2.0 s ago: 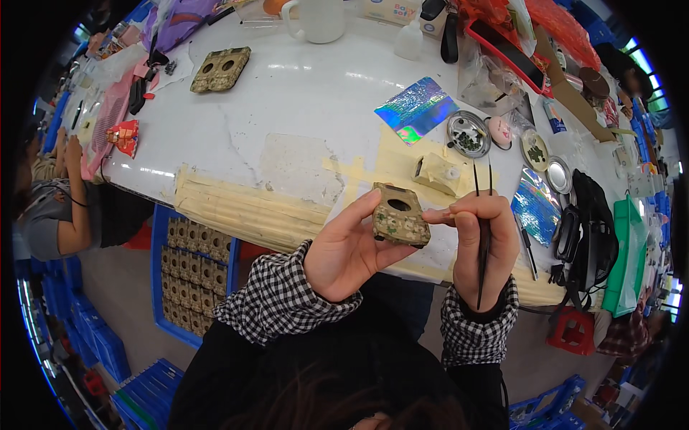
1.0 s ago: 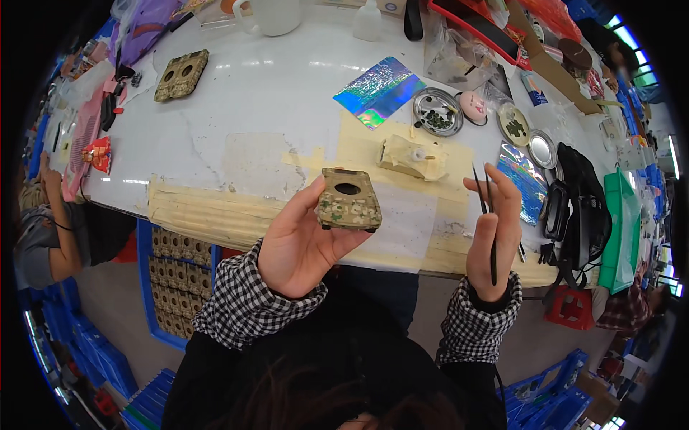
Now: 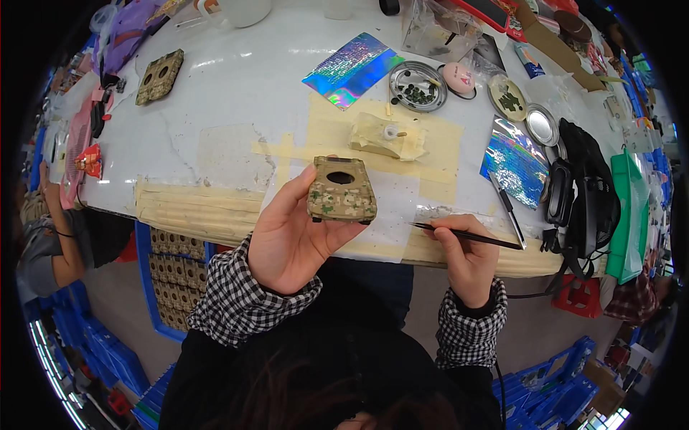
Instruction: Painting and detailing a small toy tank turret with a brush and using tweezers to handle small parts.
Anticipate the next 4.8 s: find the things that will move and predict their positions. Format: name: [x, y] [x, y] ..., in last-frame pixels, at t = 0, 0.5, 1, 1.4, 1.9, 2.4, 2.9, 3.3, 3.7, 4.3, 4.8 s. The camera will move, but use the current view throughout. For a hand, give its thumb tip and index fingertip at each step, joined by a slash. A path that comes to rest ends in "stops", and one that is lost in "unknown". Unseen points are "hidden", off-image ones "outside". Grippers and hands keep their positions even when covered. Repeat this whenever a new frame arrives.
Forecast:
black tweezers: [469, 235] [465, 236] [465, 235] [465, 235] [465, 236] [466, 234] [466, 234] [464, 234] [469, 230] [447, 211] [442, 210]
right hand: [436, 230]/[435, 225] [432, 231]/[433, 224] [432, 231]/[433, 224] [432, 231]/[433, 224] [433, 231]/[433, 225] [433, 230]/[433, 224] [434, 229]/[433, 225] [434, 229]/[433, 225] [443, 226]/[440, 222] [390, 217]/[386, 203] [384, 213]/[383, 202]

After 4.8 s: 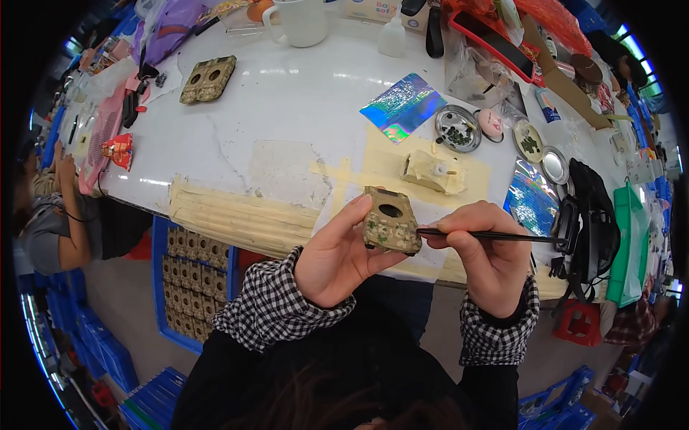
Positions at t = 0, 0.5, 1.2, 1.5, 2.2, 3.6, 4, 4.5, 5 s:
camouflage toy tank hull: [391, 220] [391, 219] [393, 219] [393, 219] [392, 219] [383, 210] [382, 211] [382, 213] [343, 192]
black tweezers: [488, 235] [486, 239] [487, 239] [487, 239] [486, 237] [476, 217] [475, 221] [503, 218] [471, 198]
small yellow-handled applicator brush: [451, 172] [451, 172] [451, 172] [451, 172] [451, 172] [433, 204] [434, 207] [467, 192] [453, 170]
right hand: [443, 236]/[442, 227] [441, 240]/[441, 228] [442, 238]/[444, 227] [442, 239]/[443, 227] [450, 236]/[449, 222] [446, 201]/[446, 198] [447, 201]/[446, 203] [479, 186]/[475, 185] [452, 174]/[465, 166]

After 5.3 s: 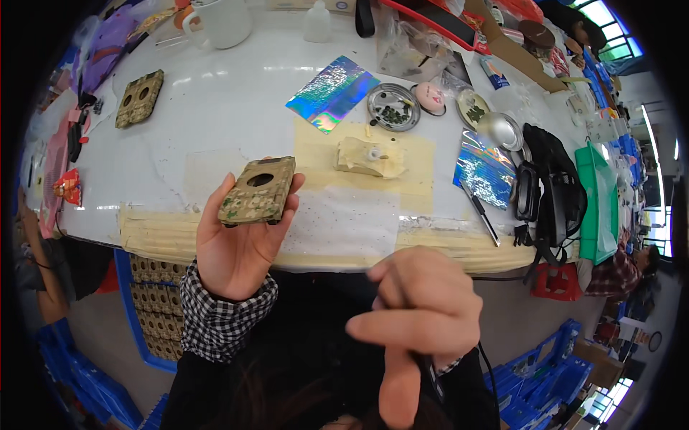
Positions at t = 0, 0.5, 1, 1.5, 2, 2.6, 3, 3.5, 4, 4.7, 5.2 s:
camouflage toy tank hull: [258, 191] [250, 195] [251, 197] [254, 194] [252, 199] [269, 200] [277, 198] [250, 193] [257, 197] stops
black tweezers: [418, 328] [401, 424] [405, 352] [397, 264] [439, 237] [470, 255] [460, 254] [394, 257] [372, 250] stops
left hand: [225, 178]/[278, 158] [217, 183]/[278, 168] [219, 184]/[276, 168] [219, 180]/[263, 161] [216, 185]/[267, 166] [237, 183]/[289, 169] [244, 180]/[299, 168] [214, 178]/[267, 162] [216, 184]/[266, 163] [218, 184]/[266, 162] unknown
right hand: [391, 411]/[369, 314] outside outside/[349, 335] [363, 265]/[363, 243] [408, 237]/[413, 229] [451, 248]/[451, 245] [435, 249]/[438, 243] [357, 257]/[364, 251] [335, 255]/[339, 246] stops

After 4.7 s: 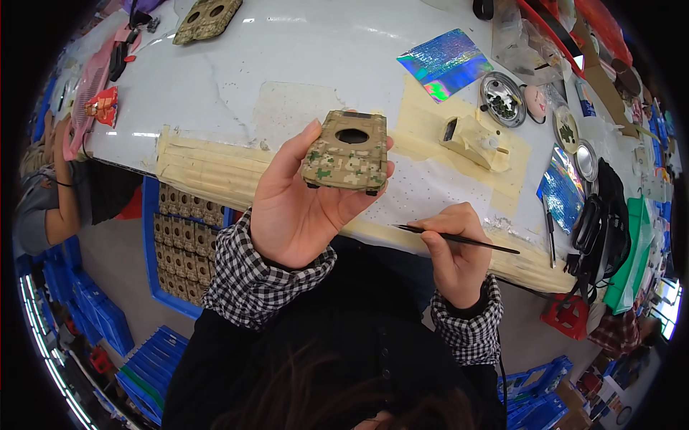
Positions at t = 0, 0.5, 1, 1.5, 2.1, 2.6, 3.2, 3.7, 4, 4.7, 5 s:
camouflage toy tank hull: [347, 150] [352, 154] [357, 157] [395, 185] stops
black tweezers: [458, 239] [454, 239] [504, 238] [520, 226] [520, 228] [517, 225] stops
right hand: [415, 234]/[423, 225] [412, 233]/[418, 226] [473, 230]/[476, 226] [472, 222]/[478, 210] [474, 224]/[472, 211] [467, 222]/[470, 210] [472, 218]/[471, 207] [468, 222]/[472, 207] [470, 222]/[475, 207] [466, 219]/[471, 205] [465, 221]/[470, 207]

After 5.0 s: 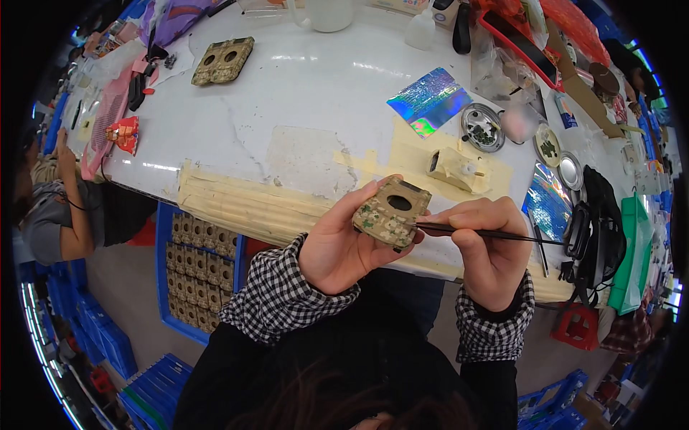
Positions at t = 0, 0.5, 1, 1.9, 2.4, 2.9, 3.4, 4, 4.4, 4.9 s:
camouflage toy tank hull: [392, 212] [391, 211] [390, 210] [381, 219] [375, 218] [385, 207] [372, 200] [379, 202] [386, 206] [392, 207]
black tweezers: [489, 232] [488, 233] [535, 248] [517, 291] [504, 316] [535, 235] [494, 201] [528, 232] [495, 226] [494, 231]
small yellow-handled applicator brush: [479, 173] [479, 173] [479, 173] [479, 173] [479, 173] [479, 173] [479, 172] [504, 194] [463, 219] [461, 226]
left hand: [368, 183]/[403, 179] [366, 182]/[403, 179] [360, 180]/[405, 176] [361, 191]/[408, 186] [359, 190]/[405, 181] [373, 179]/[414, 173] [352, 173]/[408, 171] [357, 180]/[407, 179] [363, 184]/[412, 185] [371, 186]/[419, 188]
right hand: [446, 235]/[450, 223] [447, 234]/[449, 222] [532, 277]/[510, 241] outside outside/[499, 391] [516, 225]/[518, 213] [474, 181]/[487, 171] [498, 204]/[511, 196] [467, 218]/[466, 211] [463, 221]/[462, 216]

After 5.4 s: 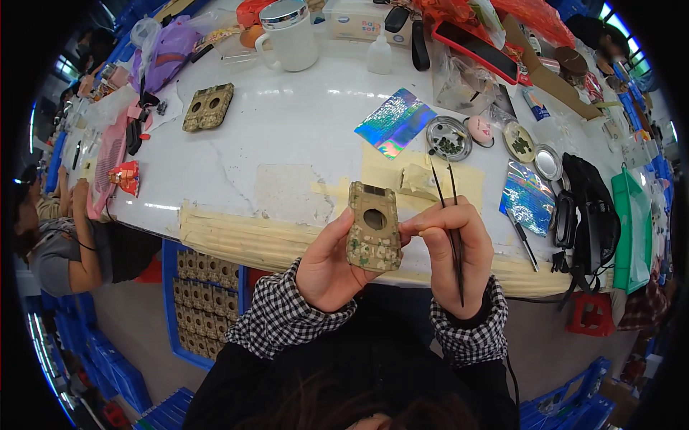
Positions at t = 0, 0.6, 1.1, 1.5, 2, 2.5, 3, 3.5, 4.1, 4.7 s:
camouflage toy tank hull: [374, 226] [373, 226] [370, 224] [348, 208] [245, 172] [243, 158] [246, 153] stops
camouflage toy tank hull: [217, 105] [217, 105] [217, 105] [217, 105] [217, 105] [217, 105] [218, 100] [250, 209] [335, 208] [373, 220]
black tweezers: [454, 233] [456, 231] [453, 231] [483, 200] [479, 196] [489, 202] [492, 199] [509, 209] [471, 194] [499, 212]
small yellow-handled applicator brush: [418, 233] [419, 232] [418, 231] [454, 176] [451, 175] [462, 179] [466, 177] [483, 188] [439, 171] [459, 182]
left hand: [341, 209]/[387, 205] [338, 207]/[388, 206] [341, 210]/[386, 206] [312, 198]/[360, 188] [236, 168]/[254, 159] [239, 153]/[241, 156] [226, 110]/[211, 105] [261, 219]/[259, 157] [300, 197]/[348, 183] [335, 202]/[385, 198]
right hand: [423, 228]/[421, 225] [425, 227]/[423, 224] [425, 227]/[423, 224] [462, 176]/[470, 175] [459, 179]/[465, 172] [475, 180]/[474, 180] [483, 177]/[479, 177] [498, 185]/[496, 193] [451, 177]/[455, 159] [464, 187]/[472, 179]

